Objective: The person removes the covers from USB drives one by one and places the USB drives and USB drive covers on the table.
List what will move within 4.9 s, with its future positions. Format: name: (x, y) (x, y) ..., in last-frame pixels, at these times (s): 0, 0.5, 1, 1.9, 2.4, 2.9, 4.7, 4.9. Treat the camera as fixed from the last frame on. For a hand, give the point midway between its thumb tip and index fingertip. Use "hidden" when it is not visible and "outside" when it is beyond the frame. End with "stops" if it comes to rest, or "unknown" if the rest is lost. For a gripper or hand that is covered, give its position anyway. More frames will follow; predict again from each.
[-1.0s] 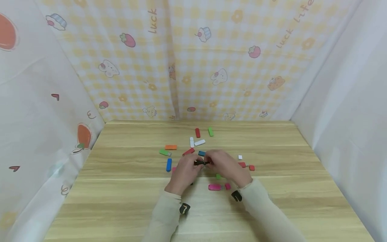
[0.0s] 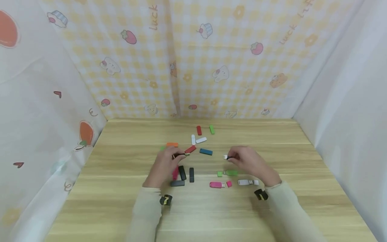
black USB drive: (181, 155) (201, 157) (210, 164) (210, 166) stops
black USB cover: (229, 159) (225, 159) (222, 164) stops
teal USB drive: (205, 152) (205, 152) (205, 152) (205, 152) (205, 152) (204, 152) (206, 157) (195, 155)
teal USB cover: (211, 153) (211, 153) (211, 153) (211, 153) (211, 153) (209, 153) (212, 156) (221, 153)
left hand: (185, 158) (203, 159) (211, 166) (210, 166) (203, 163) (201, 162) (205, 159) (188, 156)
right hand: (224, 162) (222, 163) (221, 166) (219, 165) (212, 154) (207, 155) (208, 160) (224, 154)

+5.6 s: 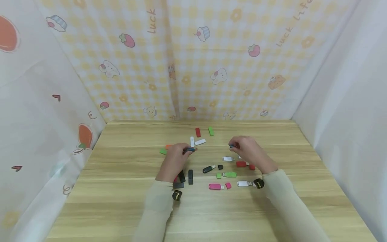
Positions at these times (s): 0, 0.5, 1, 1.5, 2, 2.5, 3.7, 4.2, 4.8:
teal USB drive: (190, 149) (205, 154) (208, 160) (207, 162) stops
teal USB cover: (232, 146) (220, 152) (216, 158) stops
charcoal USB drive: (190, 175) (190, 175) (190, 175) (190, 175) (190, 175) (192, 176) (200, 168) (199, 166) (197, 169)
charcoal USB cover: (190, 182) (190, 182) (190, 182) (190, 182) (190, 182) (193, 183) (205, 169) (205, 166) (203, 169)
left hand: (190, 152) (202, 156) (204, 162) (203, 161) (193, 158) (190, 176) (197, 171) stops
right hand: (228, 150) (217, 155) (213, 159) (214, 158) (211, 158) (211, 161) (204, 168) (201, 170) (204, 172)

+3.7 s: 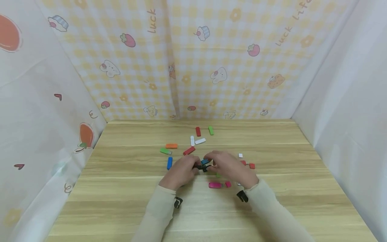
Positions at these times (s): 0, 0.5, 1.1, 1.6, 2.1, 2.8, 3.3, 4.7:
charcoal USB drive: (200, 167) (199, 164) (197, 168) (181, 162) (194, 179) (208, 198) (208, 198) (205, 197)
charcoal USB cover: (205, 168) (205, 164) (203, 168) (226, 162) (217, 176) (217, 189) (217, 199) (218, 199)
black USB drive: (180, 170) (180, 170) (180, 170) (180, 170) (180, 170) (180, 170) (180, 170) (189, 172)
black USB cover: (183, 179) (183, 179) (183, 179) (183, 179) (183, 179) (183, 179) (183, 179) (194, 174)
left hand: (197, 170) (198, 168) (196, 169) (182, 165) (196, 183) (208, 201) (204, 196) (188, 173)
right hand: (204, 167) (201, 168) (204, 170) (222, 166) (213, 181) (214, 203) (215, 199) (209, 184)

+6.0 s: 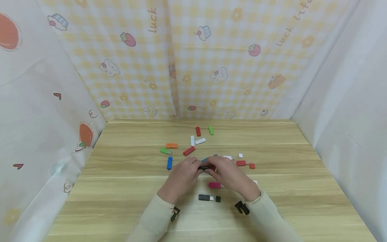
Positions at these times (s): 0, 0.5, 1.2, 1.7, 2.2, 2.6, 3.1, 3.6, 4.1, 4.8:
black USB drive: (201, 168) (200, 172) (179, 158) (196, 170) (200, 177) (200, 177) (197, 179) stops
black USB cover: (207, 168) (206, 172) (230, 159) (216, 166) (210, 177) stops
left hand: (201, 170) (201, 174) (179, 160) (196, 171) (200, 180) (199, 180) (189, 170) (179, 177) (175, 186) (179, 187)
right hand: (202, 171) (204, 176) (226, 162) (211, 170) (207, 178) (205, 178) (207, 176) stops

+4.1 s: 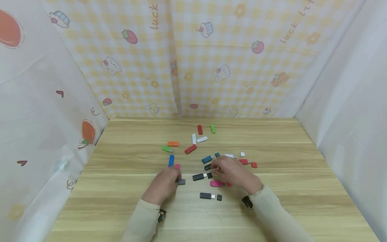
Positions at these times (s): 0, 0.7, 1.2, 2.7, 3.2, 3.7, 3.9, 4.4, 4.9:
gray USB drive: (179, 182) (183, 182) (192, 172) (159, 165) (178, 184) (182, 190) stops
gray USB cover: (184, 182) (188, 182) (197, 172) hidden (194, 178) (194, 183) (194, 185) (193, 190) (193, 190)
left hand: (176, 184) (181, 185) (190, 175) (158, 169) (175, 189) (180, 194) (180, 192) (173, 176) (176, 175)
right hand: (210, 174) (210, 173) (199, 172) (216, 164) (194, 184) (190, 191) (190, 190) (195, 184) (199, 182)

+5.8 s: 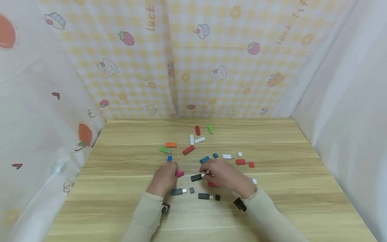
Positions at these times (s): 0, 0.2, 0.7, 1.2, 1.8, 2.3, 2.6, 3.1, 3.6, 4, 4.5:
pink USB drive: (178, 175) (180, 169) (191, 165) (194, 167) (194, 169) (158, 158) (173, 159) (184, 165) (184, 171) stops
pink USB cover: (183, 173) (184, 167) (197, 165) (199, 167) (200, 169) (233, 154) (222, 156) (200, 162) (194, 167) stops
left hand: (175, 177) (178, 173) (190, 168) (194, 170) (194, 171) (158, 160) (173, 162) (183, 168) (183, 173) (182, 172) (168, 160)
right hand: (199, 178) (200, 174) (195, 169) (194, 170) (196, 172) (228, 155) (218, 157) (197, 163) (190, 169) (190, 167) (193, 163)

